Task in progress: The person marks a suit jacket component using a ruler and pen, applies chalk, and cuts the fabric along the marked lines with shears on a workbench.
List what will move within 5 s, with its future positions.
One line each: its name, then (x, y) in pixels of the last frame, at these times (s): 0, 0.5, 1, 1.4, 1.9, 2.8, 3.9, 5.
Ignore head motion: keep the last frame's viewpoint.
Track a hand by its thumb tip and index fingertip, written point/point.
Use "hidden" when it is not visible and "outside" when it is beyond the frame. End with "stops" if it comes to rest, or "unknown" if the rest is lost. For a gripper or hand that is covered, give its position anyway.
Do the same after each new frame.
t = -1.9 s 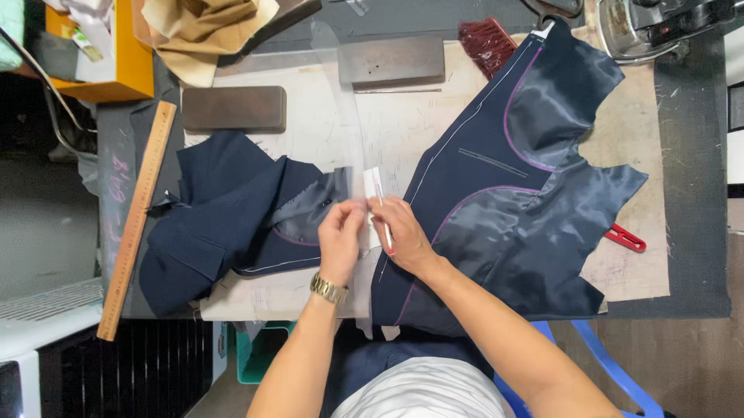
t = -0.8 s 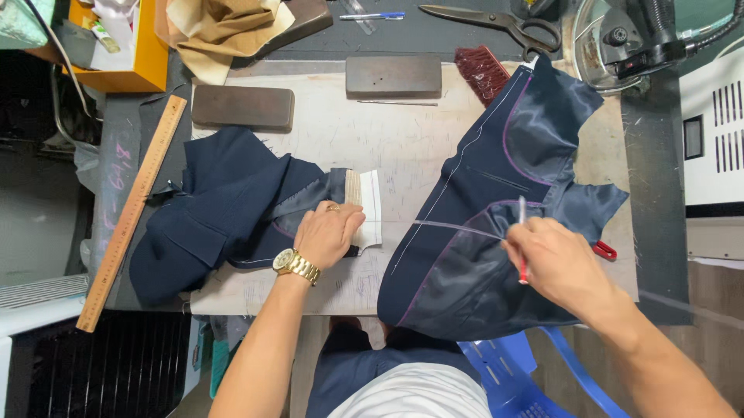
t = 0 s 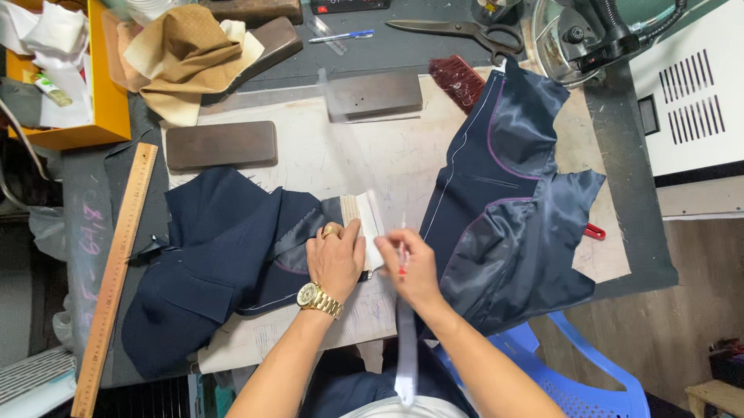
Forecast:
clear curved ruler: (384, 238) (365, 226) (368, 218) (370, 220) (370, 217) (366, 216) (368, 216) (371, 212)
red-capped pen: (402, 247) (388, 248) (394, 250) (391, 250) (392, 246) (391, 244) (408, 260) (399, 286)
rectangular metal weight: (373, 95) (373, 95) (384, 71) (404, 84) stops
thin metal rod: (381, 120) (381, 120) (381, 120) (386, 83) (377, 96) stops
left hand: (361, 241)/(357, 224) (372, 243)/(370, 226) (375, 107)/(372, 73) (375, 118)/(383, 102) (374, 231)/(369, 206) stops
right hand: (375, 241)/(379, 242) (377, 246)/(375, 242) (382, 242)/(383, 245) (378, 244)/(378, 242) (380, 242)/(379, 241) (377, 241)/(378, 241) (380, 272)/(395, 254) (384, 284)/(383, 283)

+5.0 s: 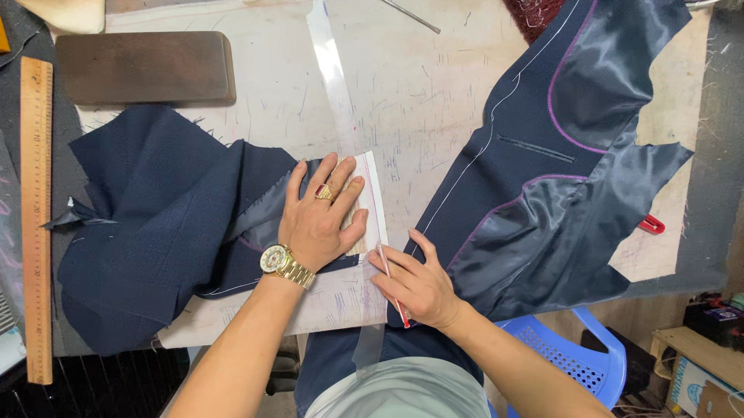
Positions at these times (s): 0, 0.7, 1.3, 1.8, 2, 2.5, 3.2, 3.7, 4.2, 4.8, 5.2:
left hand: (364, 208)/(363, 181) (364, 208)/(362, 180) (369, 230)/(357, 179) (339, 205)/(333, 187) (360, 197)/(330, 195) (351, 203)/(356, 183) (362, 211)/(358, 180) stops

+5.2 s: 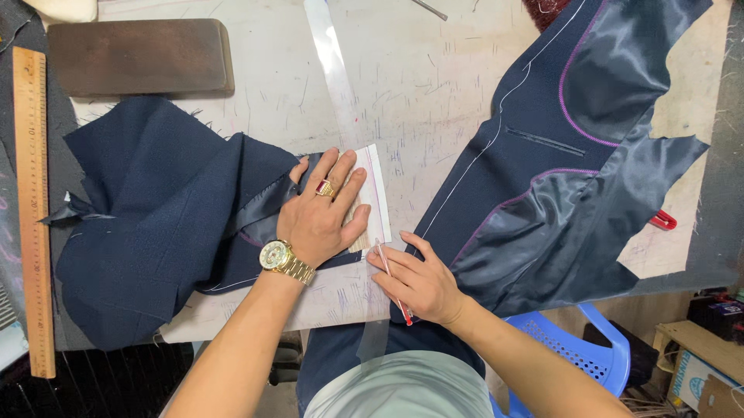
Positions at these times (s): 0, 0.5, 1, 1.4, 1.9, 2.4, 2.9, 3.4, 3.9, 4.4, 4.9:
clear curved ruler: (369, 179) (364, 181) (367, 179) (365, 181) (363, 181) (363, 185) (364, 202) (366, 210) (371, 219) (367, 235) outside
red-capped pen: (393, 283) (392, 285) (394, 285) (397, 286) (408, 256) (404, 255) (402, 257) (403, 258) (402, 258) (404, 259) (366, 270)
left hand: (367, 202)/(364, 172) (367, 229)/(359, 171) (368, 229)/(360, 171) (367, 224)/(359, 169) (367, 225)/(359, 169) (366, 224)/(356, 168) (372, 326)/(350, 332) (370, 333)/(366, 342) (358, 312)/(354, 306) (371, 342)/(387, 333) outside
right hand: (379, 282)/(376, 278) (373, 280)/(377, 279) (375, 279)/(380, 280) (378, 278)/(380, 281) (384, 256)/(393, 250) (382, 256)/(390, 249) (385, 259)/(389, 253) (387, 261)/(391, 256) (385, 261)/(389, 251) (392, 259)/(392, 256) (352, 266)/(351, 264)

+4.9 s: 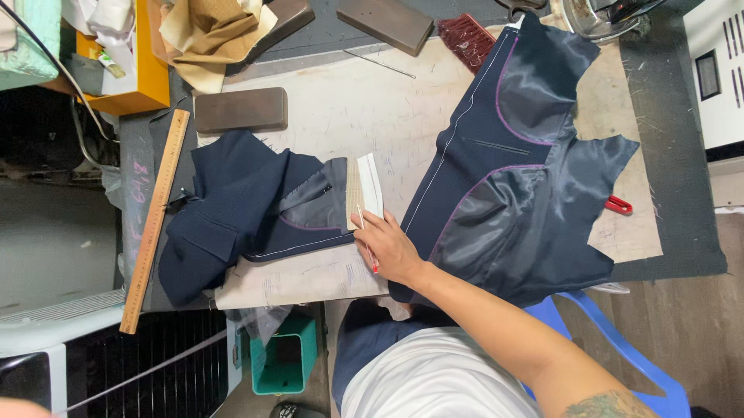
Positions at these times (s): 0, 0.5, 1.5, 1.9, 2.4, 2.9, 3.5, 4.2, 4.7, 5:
clear curved ruler: (81, 403) (368, 182) (351, 172) (345, 183) (363, 169) stops
red-capped pen: (369, 244) (376, 241) (379, 221) (374, 216) (383, 211) (380, 238) (390, 252) (389, 253) (387, 254) (381, 259)
left hand: outside/(18, 322) (335, 91)/(348, 98) (341, 191)/(344, 189) (353, 256)/(339, 265) (338, 207)/(348, 192) (359, 202)/(363, 183) (369, 209)/(360, 187) (365, 209)/(367, 195) (367, 210)/(368, 194) (368, 210)/(367, 188)
right hand: (358, 241)/(357, 237) (357, 240)/(362, 235) (353, 224)/(360, 214) (369, 215)/(361, 202) (360, 203)/(376, 202) (360, 238)/(371, 236) (372, 251)/(378, 248) (369, 252)/(376, 250) (365, 258)/(374, 249) (362, 263)/(371, 251)

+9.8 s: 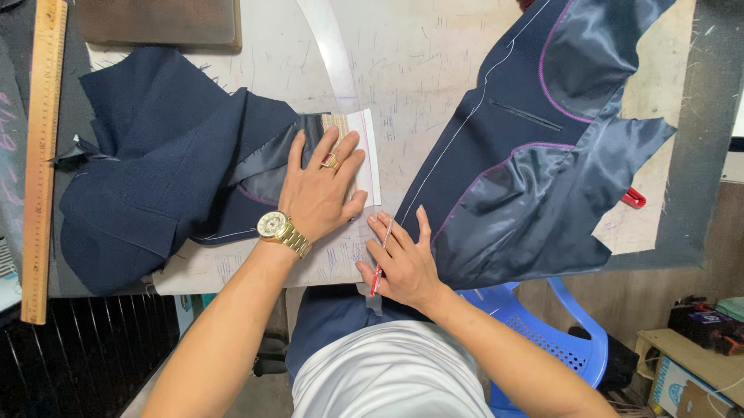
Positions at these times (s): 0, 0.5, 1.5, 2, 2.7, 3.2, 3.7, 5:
red-capped pen: (381, 258) (380, 260) (409, 185) (397, 201) (415, 166) (403, 162) (398, 153) (398, 152)
right hand: (357, 260)/(367, 245) (356, 262)/(366, 247) (390, 184)/(388, 185) (379, 200)/(376, 200) (405, 155)/(413, 182) (382, 162)/(377, 157) (383, 162)/(374, 154) (381, 159)/(373, 150)

